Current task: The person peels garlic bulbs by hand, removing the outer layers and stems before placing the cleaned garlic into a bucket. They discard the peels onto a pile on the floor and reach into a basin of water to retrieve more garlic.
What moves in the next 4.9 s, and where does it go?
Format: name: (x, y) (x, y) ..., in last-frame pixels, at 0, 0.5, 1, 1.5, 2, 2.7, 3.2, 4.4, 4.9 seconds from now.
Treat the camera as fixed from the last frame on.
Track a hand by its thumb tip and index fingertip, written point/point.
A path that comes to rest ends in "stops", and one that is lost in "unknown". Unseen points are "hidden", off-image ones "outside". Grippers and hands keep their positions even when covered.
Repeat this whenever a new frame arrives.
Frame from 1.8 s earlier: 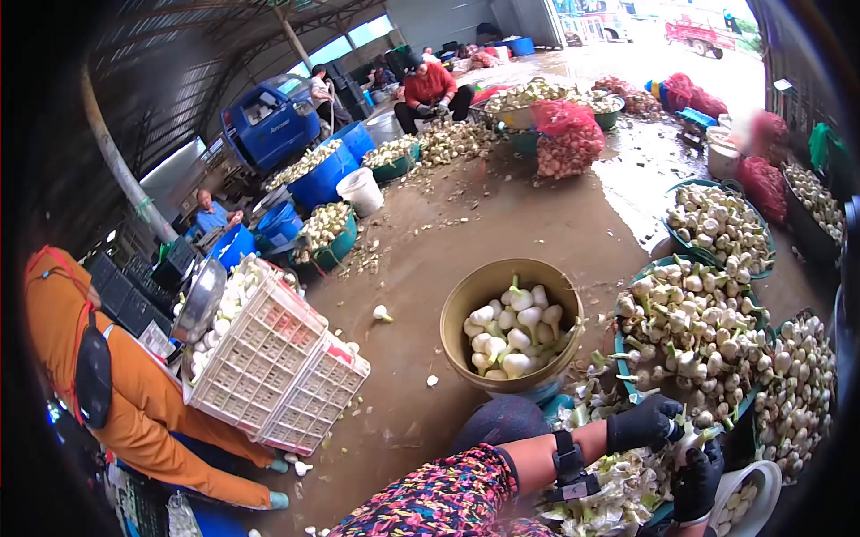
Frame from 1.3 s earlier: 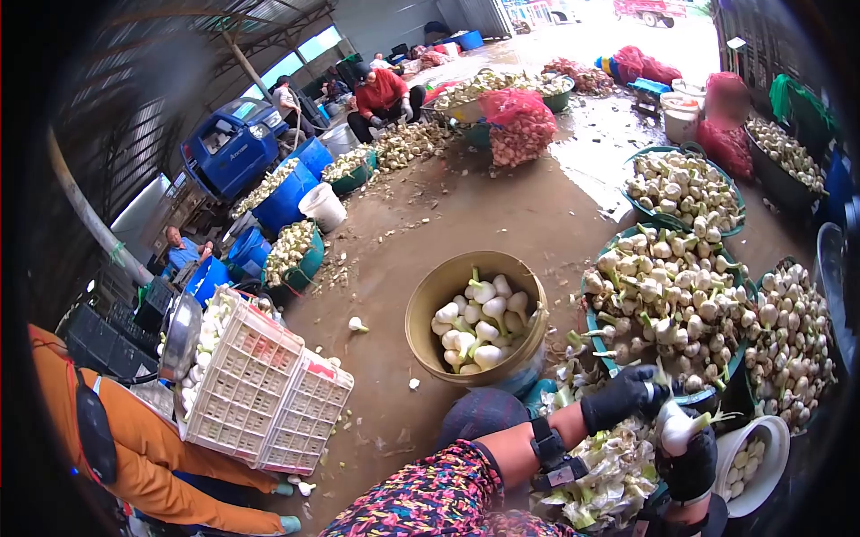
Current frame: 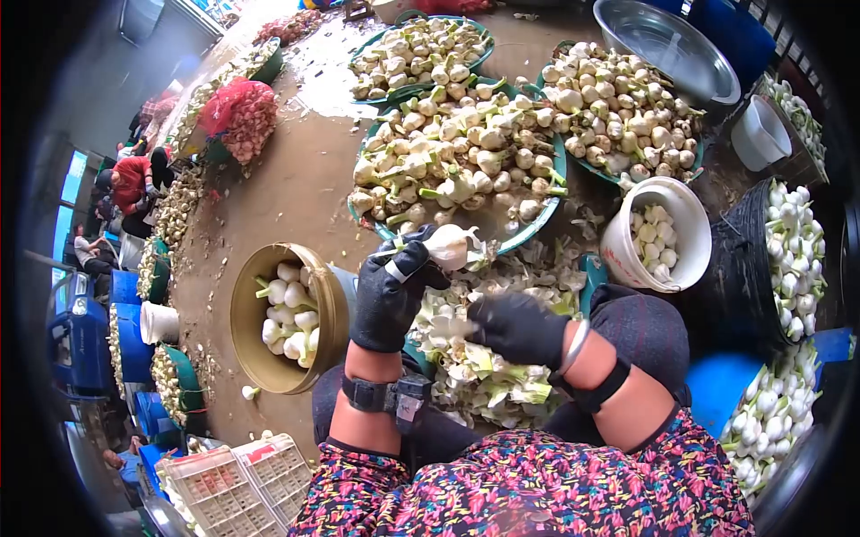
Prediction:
garlic bulb: (447, 246) (441, 236) (653, 204) hidden hidden hidden hidden hidden hidden
garlic bulb: hidden hidden hidden hidden (450, 221) (491, 257) (486, 280) (483, 289) (464, 295)
left hand: (423, 255)/(435, 242) (419, 247)/(434, 229) (464, 187)/(471, 162) (483, 243)/(471, 226) (457, 245)/(456, 234) (467, 292)/(468, 245) (503, 314)/(486, 251) (499, 315)/(486, 260) (475, 330)/(469, 257)
right hand: (479, 325)/(472, 304) (478, 323)/(475, 317) (480, 342)/(500, 325) (498, 317)/(492, 298) (503, 321)/(491, 311) (501, 261)/(484, 240) (510, 279)/(505, 270) (508, 290)/(505, 283) (537, 262)/(540, 265)

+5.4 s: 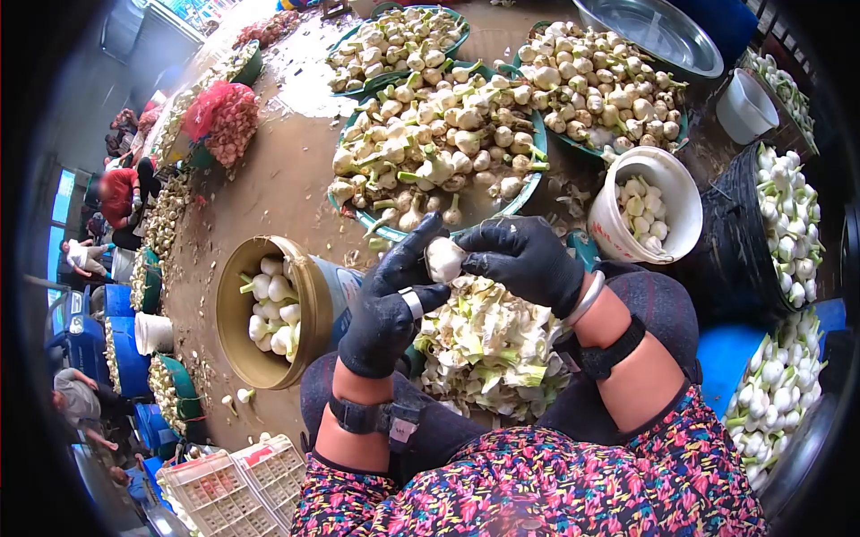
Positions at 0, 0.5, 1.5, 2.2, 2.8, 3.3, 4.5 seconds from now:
garlic bulb: (445, 258) (443, 263) (444, 262) (430, 276) hidden hidden hidden
garlic bulb: (410, 219) (410, 219) (410, 219) (410, 219) (417, 208) (448, 210) (466, 233)
left hand: (447, 292)/(436, 222) (462, 284)/(442, 225) (460, 280)/(445, 223) (399, 278)/(408, 237) (416, 207)/(410, 190) (433, 204)/(436, 197) (443, 252)/(447, 234)
right hand: (466, 266)/(457, 253) (469, 269)/(461, 253) (464, 254)/(463, 255) (501, 241)/(492, 232) (480, 289)/(487, 287) (472, 251)/(483, 205) (478, 221)/(463, 208)

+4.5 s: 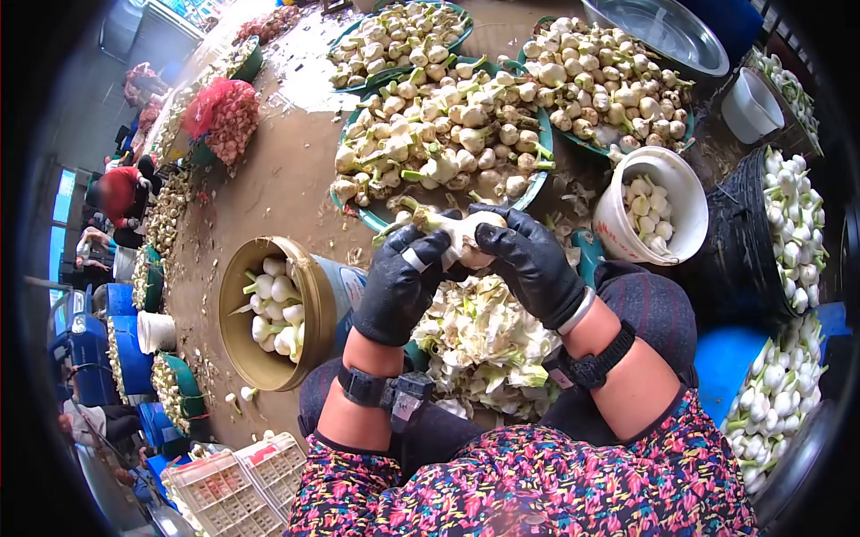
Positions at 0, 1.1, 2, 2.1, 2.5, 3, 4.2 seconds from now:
garlic bulb: (473, 239) (461, 263) (442, 283) (427, 279) hidden hidden hidden
garlic bulb: hidden hidden (437, 222) (437, 222) (437, 222) hidden (479, 240)
left hand: (451, 259)/(454, 241) (420, 253)/(431, 233) (408, 278)/(414, 263) (375, 282)/(382, 270) (350, 251)/(353, 233) (459, 215)/(461, 213) (457, 262)/(463, 250)
right hand: (486, 228)/(471, 213) (482, 249)/(479, 240) (479, 255)/(460, 265) (497, 244)/(476, 254) (515, 335)/(523, 331) (500, 297)/(512, 285) (479, 250)/(477, 205)

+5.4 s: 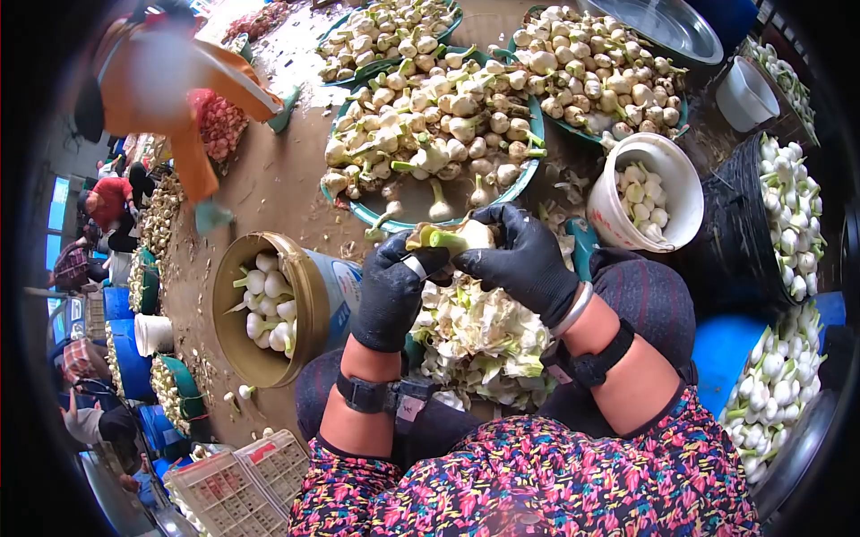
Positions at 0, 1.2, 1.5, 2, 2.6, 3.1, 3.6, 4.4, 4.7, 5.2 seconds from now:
garlic bulb: (474, 240) (401, 228) (268, 243) hidden hidden hidden hidden hidden hidden hidden
garlic bulb: (439, 211) (439, 211) (439, 211) (452, 207) (461, 222) (455, 232) (461, 268) (456, 241) (460, 241) (471, 289)
left hand: (438, 256)/(447, 241) (374, 234)/(383, 212) (259, 254)/(255, 233) (442, 202)/(435, 194) (439, 218)/(442, 214) (422, 242)/(432, 230) (430, 260)/(428, 240) (419, 248)/(425, 240) (408, 265)/(411, 248) (435, 277)/(417, 247)
right hand: (465, 257)/(476, 220) (469, 330)/(459, 323) (468, 328)/(464, 309) (472, 301)/(471, 278) (450, 250)/(471, 190) (453, 251)/(464, 194) (461, 237)/(448, 258) (451, 265)/(455, 212) (452, 259)/(448, 217) (458, 257)/(438, 283)

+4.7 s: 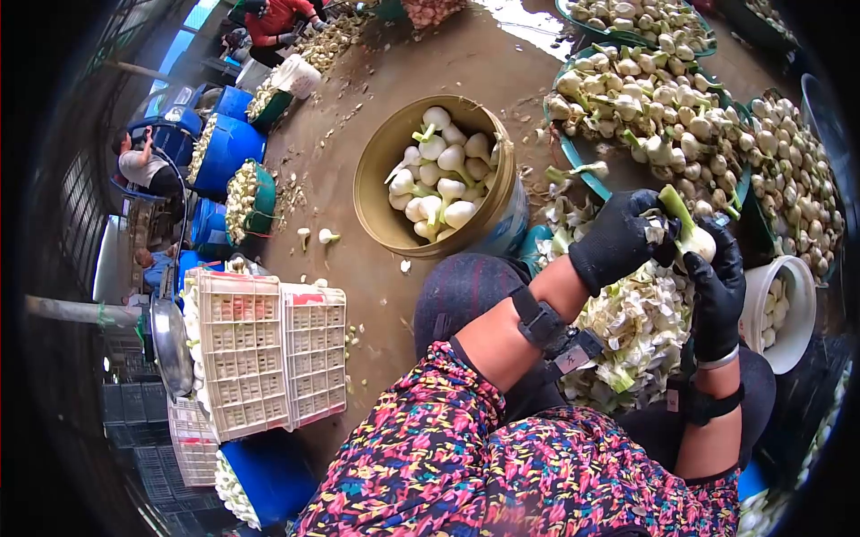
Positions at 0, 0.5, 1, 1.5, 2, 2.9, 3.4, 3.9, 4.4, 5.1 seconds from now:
garlic bulb: (695, 246) (678, 289) (676, 272) (666, 214) hidden hidden hidden hidden hidden hidden
garlic bulb: hidden hidden hidden hidden hidden (732, 224) (710, 228) (698, 246) (713, 238) (738, 276)
left hand: (670, 236)/(678, 225) (676, 261)/(674, 226) (673, 242)/(672, 233) (644, 190)/(655, 189) (561, 135)/(564, 112) (708, 213)/(712, 198) (675, 219)/(685, 216) (676, 223)/(681, 212) (674, 225)/(683, 221) (641, 221)/(645, 202)
right hand: (695, 258)/(705, 221) (701, 260)/(669, 267) (693, 253)/(693, 231) (659, 292)/(660, 286) (713, 256)/(708, 253) (724, 247)/(747, 210) (710, 252)/(725, 209) (722, 234)/(699, 225) (724, 243)/(721, 210) (775, 260)/(723, 228)

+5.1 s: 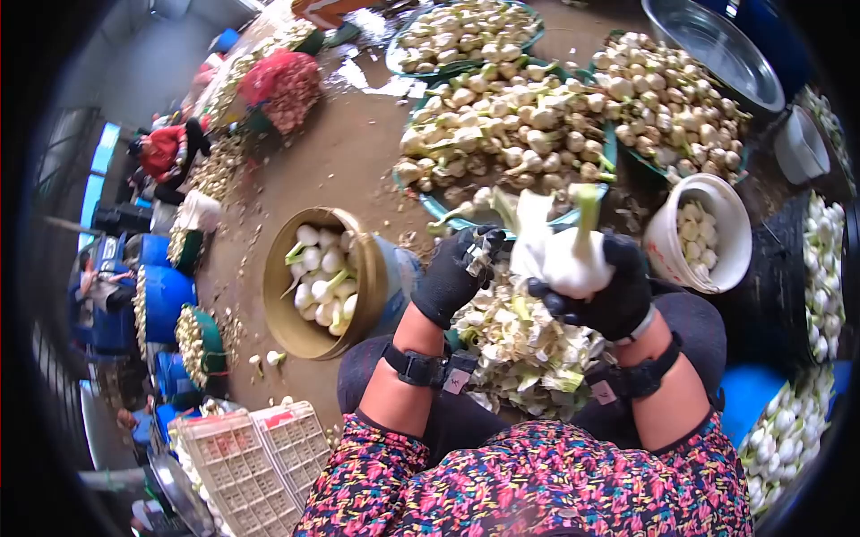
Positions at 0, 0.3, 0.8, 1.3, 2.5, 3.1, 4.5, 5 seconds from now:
garlic bulb: (578, 263) (562, 256) (538, 247) (504, 228) (312, 220) hidden hidden hidden
garlic bulb: hidden hidden (495, 195) (495, 195) (495, 195) hidden (545, 243) (540, 274)
left hand: (482, 254)/(482, 234) (351, 234)/(348, 226) (510, 261)/(504, 216) (468, 232)/(472, 214) (296, 244)/(297, 231) (498, 208)/(507, 195) (512, 246)/(520, 236) (512, 256)/(515, 238)
right hand: (616, 224)/(543, 227) (592, 230)/(535, 229) (517, 272)/(538, 211) (534, 333)/(528, 319) (577, 249)/(582, 257) (552, 285)/(558, 271) (540, 258)/(546, 211) (552, 241)/(529, 264)

